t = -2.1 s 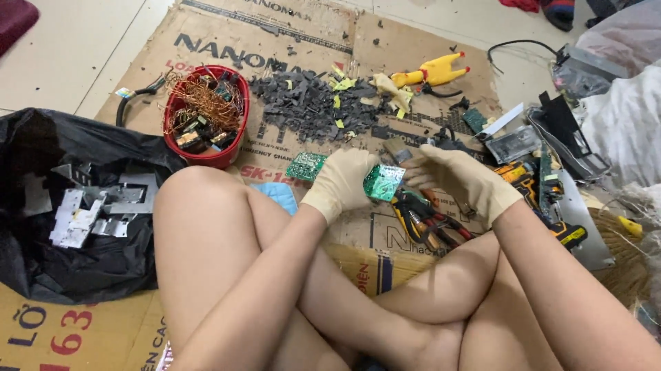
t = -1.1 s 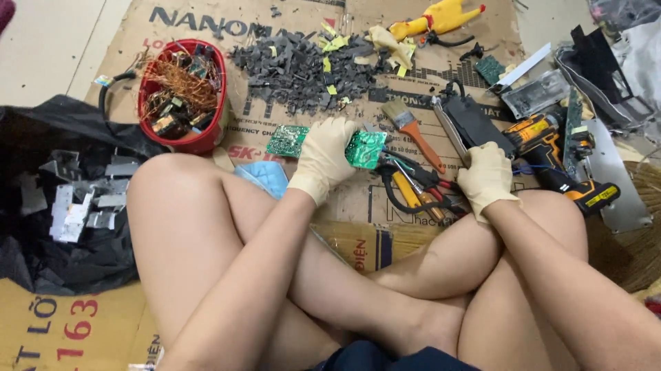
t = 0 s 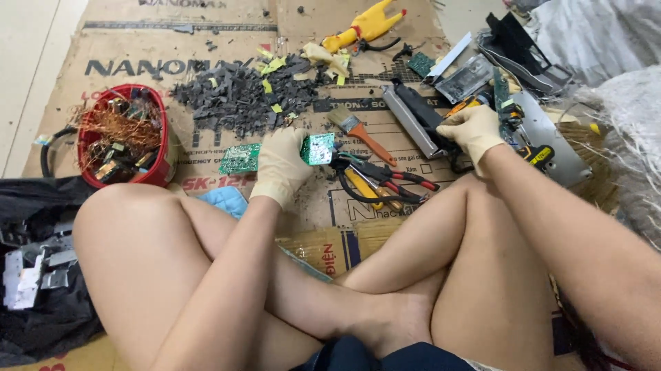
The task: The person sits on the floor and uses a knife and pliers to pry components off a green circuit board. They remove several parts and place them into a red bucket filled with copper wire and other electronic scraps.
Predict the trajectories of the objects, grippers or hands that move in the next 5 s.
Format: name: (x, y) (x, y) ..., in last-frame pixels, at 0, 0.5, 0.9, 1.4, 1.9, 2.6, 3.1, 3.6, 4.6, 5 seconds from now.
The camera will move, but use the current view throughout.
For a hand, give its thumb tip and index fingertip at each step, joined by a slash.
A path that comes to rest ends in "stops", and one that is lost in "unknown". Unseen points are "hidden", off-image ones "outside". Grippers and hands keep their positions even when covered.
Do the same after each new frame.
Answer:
green circuit board: (277, 155) (280, 162) (282, 163) (281, 164) (274, 166) (276, 178) (278, 183) (277, 161) (287, 165) (287, 169)
red and black pliers: (387, 175) (387, 175) (387, 175) (373, 183) (380, 145) (413, 133) (440, 128) (399, 197) (367, 203) (372, 198)
wooden-handled screwdriver: (383, 193) (383, 193) (383, 193) (383, 193) (383, 193) (411, 186) (420, 182) (434, 176) stops
flat black casing: (416, 117) (427, 131) stops
short black cable piece: hidden hidden hidden hidden hidden (342, 177) (338, 180) (346, 141) (364, 153) (363, 151)
left hand: (307, 165)/(306, 145) (307, 167)/(309, 152) (312, 170)/(310, 154) (309, 171)/(308, 156) (303, 174)/(299, 159) (310, 182)/(304, 154) (310, 187)/(304, 161) (311, 155)/(297, 141) (329, 153)/(307, 133) (325, 153)/(306, 132)
right hand: (440, 131)/(446, 126) (393, 201)/(404, 185) (395, 206)/(412, 179) (375, 199)/(391, 174) (388, 172)/(392, 163) (410, 140)/(421, 157) (452, 144)/(449, 158) (388, 204)/(386, 200) (357, 218)/(362, 231) (352, 213)/(366, 234)

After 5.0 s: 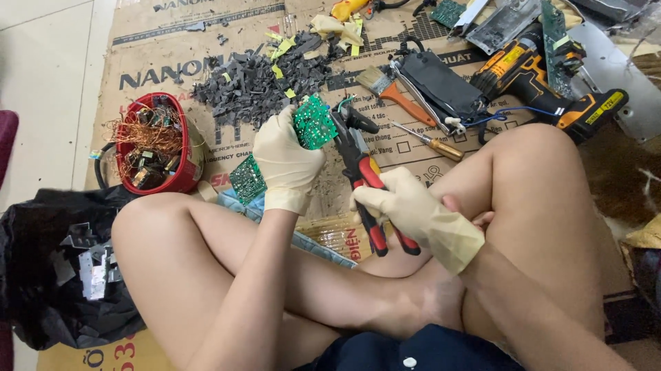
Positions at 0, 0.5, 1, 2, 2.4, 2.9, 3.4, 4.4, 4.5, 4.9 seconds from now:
green circuit board: (282, 151) (280, 155) (285, 159) (293, 145) (291, 135) (266, 130) (277, 139) (273, 131) (273, 133) (242, 139)
red and black pliers: (367, 173) (370, 179) (366, 172) (375, 104) (363, 118) (364, 132) (372, 152) (346, 142) (356, 131) (453, 78)
short black cable piece: (360, 120) (359, 126) (364, 125) (328, 51) (344, 51) (331, 77) (329, 79) (336, 77) (330, 85) (308, 109)
left hand: (319, 129)/(295, 110) (318, 145)/(295, 114) (310, 149)/(300, 125) (327, 150)/(326, 144) (319, 122)/(320, 115) (299, 113)/(280, 97) (310, 135)/(307, 108) (301, 103)/(286, 94) (303, 111)/(287, 97) (270, 120)/(270, 112)
right hand: (345, 193)/(361, 213) (368, 193)/(366, 192) (353, 197)/(374, 210) (376, 114)/(392, 112) (360, 140)/(364, 144) (355, 144)/(369, 145) (379, 158)/(398, 179) (326, 164)/(343, 179) (347, 161)/(359, 167) (441, 105)/(452, 92)

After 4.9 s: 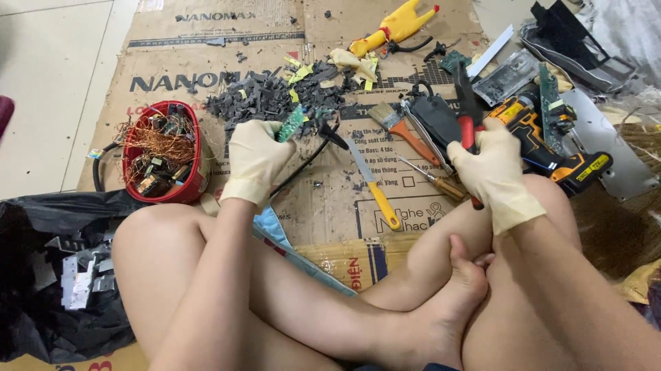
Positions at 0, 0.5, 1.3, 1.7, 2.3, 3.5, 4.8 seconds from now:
green circuit board: (263, 157) (284, 186) (283, 185) (275, 182) (275, 181) (285, 175) (302, 178)
red and black pliers: (468, 126) (304, 110) (208, 129) (233, 79) (369, 202) (350, 169) (371, 168)
short black cable piece: (330, 136) hidden hidden hidden (349, 148) (339, 122) hidden
left hand: (294, 143)/(293, 135) (321, 180)/(315, 177) (312, 174)/(302, 171) (314, 171)/(291, 160) (304, 161)/(296, 142) (309, 162)/(319, 151) (332, 162)/(315, 159)
right hand: (455, 148)/(465, 138) (312, 137)/(317, 123) (227, 137)/(224, 132) (224, 103)/(235, 102) (376, 226)/(379, 226) (346, 197)/(353, 194) (357, 178)/(360, 173)

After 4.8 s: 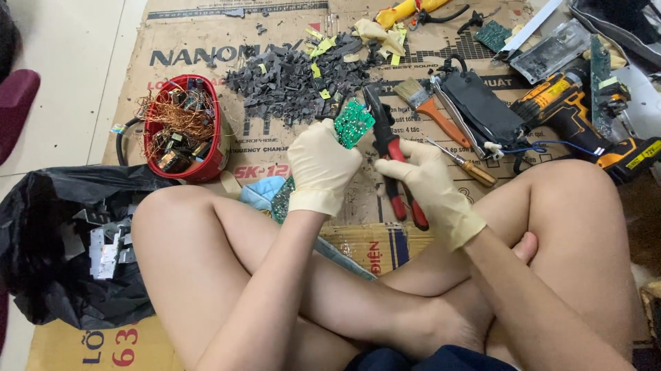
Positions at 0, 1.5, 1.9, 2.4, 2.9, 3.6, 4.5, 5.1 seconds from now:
green circuit board: (318, 163) (307, 147) (319, 148) (328, 151) (335, 152) (336, 151) (331, 161) (328, 159)
red and black pliers: (393, 153) (383, 165) (395, 167) (389, 141) (392, 138) (390, 135) (390, 147) (385, 150)
short black cable piece: hidden hidden hidden (397, 109) (397, 101) (398, 99) (396, 120) (394, 125)
left hand: (349, 146)/(332, 143) (346, 136)/(329, 115) (361, 136)/(341, 124) (365, 129)/(345, 128) (369, 134)/(357, 120) (364, 142)/(356, 117) (359, 142)/(345, 136) (353, 142)/(337, 139)
right hand: (377, 164)/(380, 158) (365, 180)/(368, 170) (391, 195)/(371, 183) (384, 156)/(409, 142) (376, 168)/(387, 189) (386, 159)/(412, 159) (373, 176)/(375, 158) (374, 182)/(370, 163)

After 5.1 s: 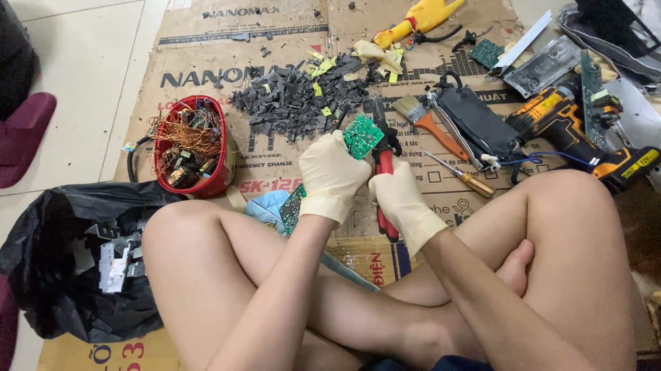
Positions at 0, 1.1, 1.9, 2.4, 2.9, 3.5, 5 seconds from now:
green circuit board: (330, 172) (313, 166) (306, 164) (314, 157) (324, 162) (342, 171) (351, 187)
red and black pliers: (385, 163) (397, 185) (406, 197) (388, 192) (363, 156) (388, 144) (391, 141)
short black cable piece: (393, 139) (357, 150) (353, 154) (359, 148) (384, 119) (418, 104) (405, 112)
left hand: (354, 156)/(339, 153) (343, 140)/(339, 139) (339, 139)/(321, 142) (326, 139)/(324, 133) (342, 139)/(345, 140) (357, 145)/(370, 147) (384, 152)/(361, 159)
right hand: (374, 194)/(371, 176) (388, 211)/(372, 185) (401, 221)/(379, 205) (382, 223)/(371, 204) (361, 172)/(373, 131) (387, 171)/(411, 123) (389, 166)/(381, 153)

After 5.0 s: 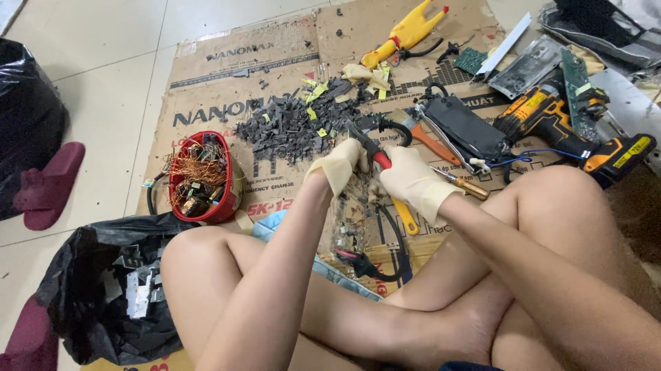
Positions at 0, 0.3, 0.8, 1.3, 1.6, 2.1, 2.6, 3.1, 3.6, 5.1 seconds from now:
green circuit board: (351, 201) (366, 203) (286, 179) (308, 167) (295, 166) (231, 164) (212, 174) (222, 183) (233, 178) (378, 141)
red and black pliers: (379, 157) (390, 157) (464, 143) (480, 169) (453, 170) (383, 225) stops
short black cable piece: (393, 126) (400, 128) (424, 116) hidden hidden hidden (504, 112) (520, 67) stops
left hand: (380, 164)/(359, 172) (369, 166)/(375, 172) (300, 149)/(307, 158) (326, 136)/(331, 136) (317, 134)/(323, 130) (234, 133)/(222, 127) (192, 152)/(193, 136) (207, 163)/(203, 139) (188, 160)/(194, 136) (315, 89)/(361, 117)
right hand: (380, 180)/(373, 167) (383, 179)/(378, 177) (453, 159)/(448, 152) (473, 174)/(432, 164) (417, 179)/(422, 171) (423, 169)/(436, 162) (492, 114)/(486, 109) (349, 201)/(352, 166) (324, 202)/(328, 203) (371, 155)/(374, 152)

